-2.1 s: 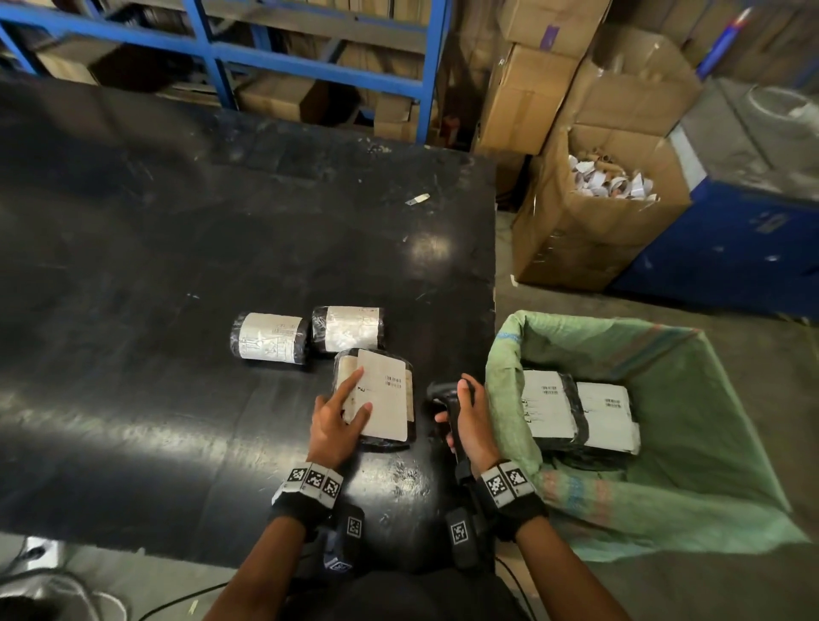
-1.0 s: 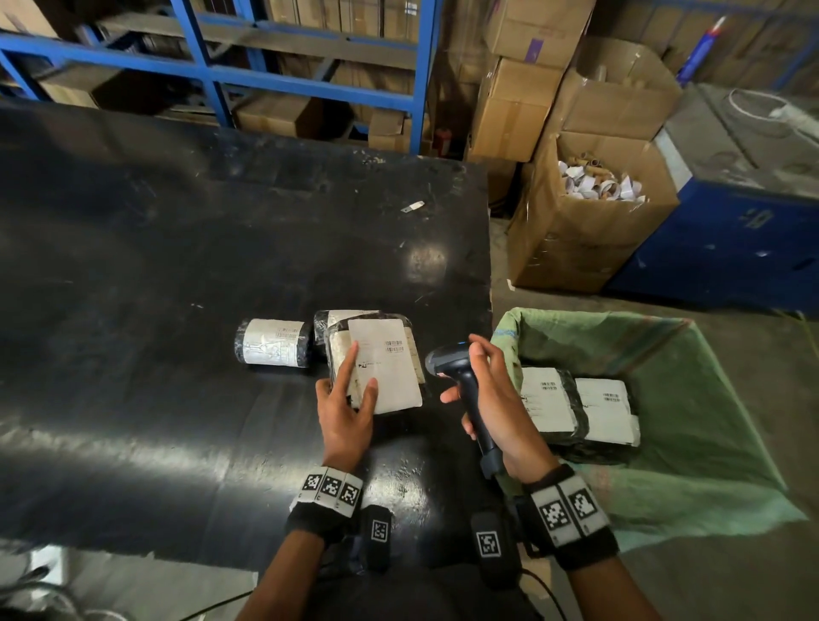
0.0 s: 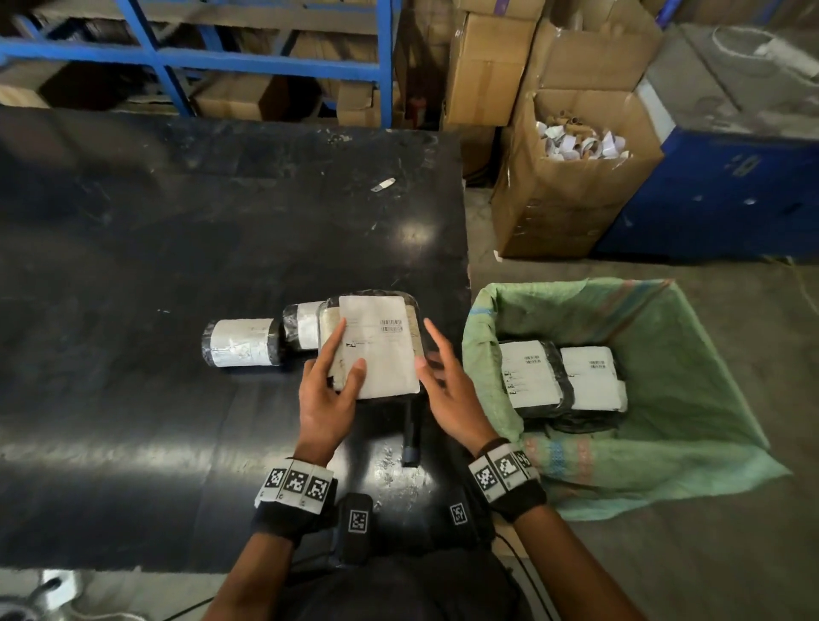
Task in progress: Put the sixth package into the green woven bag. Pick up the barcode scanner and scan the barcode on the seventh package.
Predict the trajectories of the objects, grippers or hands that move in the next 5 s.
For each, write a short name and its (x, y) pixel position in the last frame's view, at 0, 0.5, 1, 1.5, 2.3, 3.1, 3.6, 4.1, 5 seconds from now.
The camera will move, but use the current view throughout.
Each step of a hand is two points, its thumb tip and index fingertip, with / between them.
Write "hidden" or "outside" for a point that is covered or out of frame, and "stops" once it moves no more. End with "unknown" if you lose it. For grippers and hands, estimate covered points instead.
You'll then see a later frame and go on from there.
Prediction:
black barcode scanner: (412, 420) (412, 420) (412, 420) (412, 420) (412, 420) (412, 420) (412, 420) (409, 399) (393, 374)
flat black package with white label: (374, 344) (506, 338) (613, 360) (594, 365) (594, 368) (609, 373) stops
cylindrical black package with white label: (242, 343) (242, 343) (242, 343) (242, 343) (242, 343) (242, 343) (248, 344) (230, 345) (310, 349)
left hand: (362, 361)/(340, 323) (492, 344)/(474, 303) (517, 368)/(493, 330) (513, 372)/(497, 330) (509, 375)/(497, 334) (416, 326)/(412, 309) (233, 370)/(233, 301) (224, 376)/(200, 329) (320, 387)/(278, 340)
right hand: (416, 357)/(426, 320) (536, 352)/(545, 319) (638, 347)/(639, 327) (616, 360)/(616, 337) (586, 379)/(607, 348) (525, 304)/(535, 290) (395, 365)/(430, 355) (403, 370)/(409, 358) (403, 326)/(384, 312)

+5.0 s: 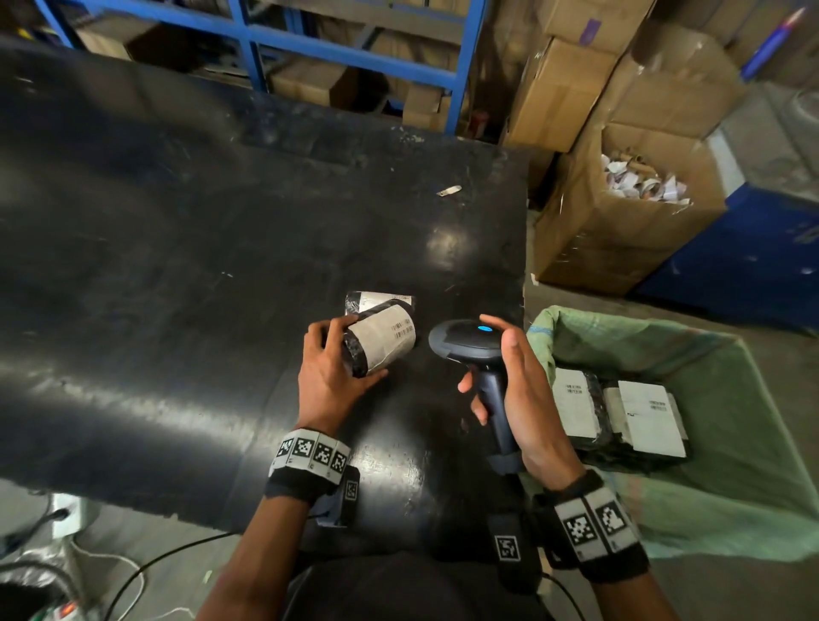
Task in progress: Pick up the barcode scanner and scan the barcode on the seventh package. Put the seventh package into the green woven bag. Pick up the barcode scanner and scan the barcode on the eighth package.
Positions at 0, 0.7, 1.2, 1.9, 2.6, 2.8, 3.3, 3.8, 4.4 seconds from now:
black barcode scanner: (484, 378) (454, 426) (441, 405) (441, 405) (441, 405) (441, 405) (441, 405) (433, 408) (505, 378)
cylindrical black package with white label: (380, 338) (359, 374) (393, 372) (624, 393) (572, 368) (576, 367) stops
cylindrical black package with white label: (377, 301) (377, 301) (377, 301) (377, 301) (377, 301) (377, 301) (377, 301) (380, 312) (399, 336)
left hand: (387, 376)/(355, 323) (368, 412)/(330, 362) (400, 412)/(372, 352) (587, 400)/(565, 331) (572, 406)/(557, 359) (577, 408)/(565, 362) (371, 327)/(363, 284) (366, 333)/(370, 289) (401, 372)/(377, 330)
right hand: (507, 333)/(480, 316) (447, 380)/(453, 387) (452, 392)/(474, 355) (644, 438)/(655, 367) (588, 386)/(597, 351) (598, 390)/(602, 351) (480, 354)/(491, 341) (441, 382)/(452, 372) (532, 342)/(506, 332)

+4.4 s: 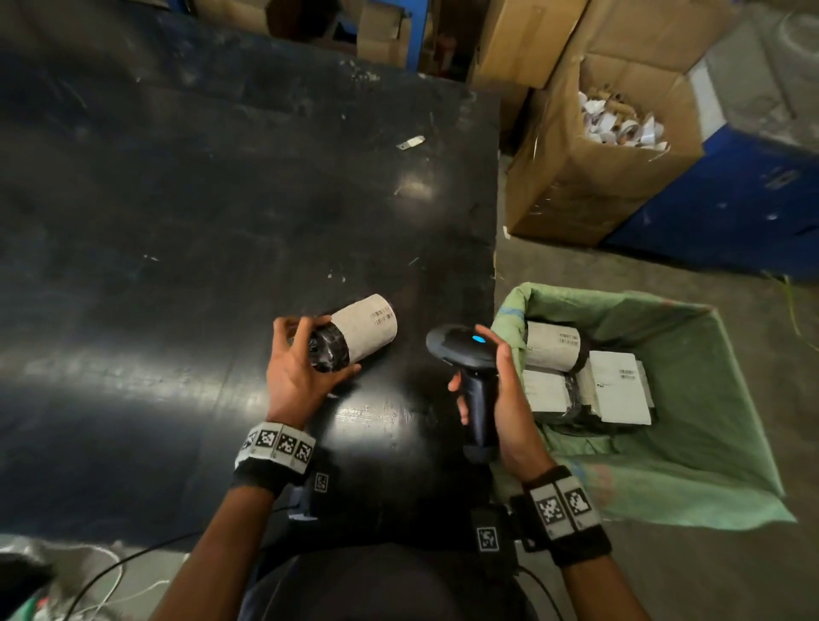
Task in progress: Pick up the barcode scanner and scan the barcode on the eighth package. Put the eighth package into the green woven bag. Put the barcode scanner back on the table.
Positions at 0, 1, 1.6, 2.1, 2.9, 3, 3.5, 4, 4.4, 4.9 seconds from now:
black barcode scanner: (473, 378) (440, 436) (400, 408) (400, 408) (400, 408) (400, 408) (400, 408) (400, 408) (405, 393) (401, 272)
cylindrical black package with white label: (354, 332) (337, 379) (374, 392) (528, 415) (625, 354) (619, 353) (632, 354) stops
left hand: (360, 372)/(329, 327) (338, 429)/(303, 381) (371, 445)/(340, 382) (516, 461)/(515, 382) (541, 403)/(527, 346) (540, 403)/(527, 346) (509, 354)/(502, 318) (322, 382)/(320, 350) stops
right hand: (502, 344)/(474, 327) (439, 395)/(438, 400) (430, 440)/(457, 365) (557, 472)/(574, 393) (655, 373)/(653, 335) (652, 366)/(646, 334) (598, 323)/(622, 289) (414, 370)/(428, 363) (412, 361)/(421, 353) (403, 235)/(413, 240)

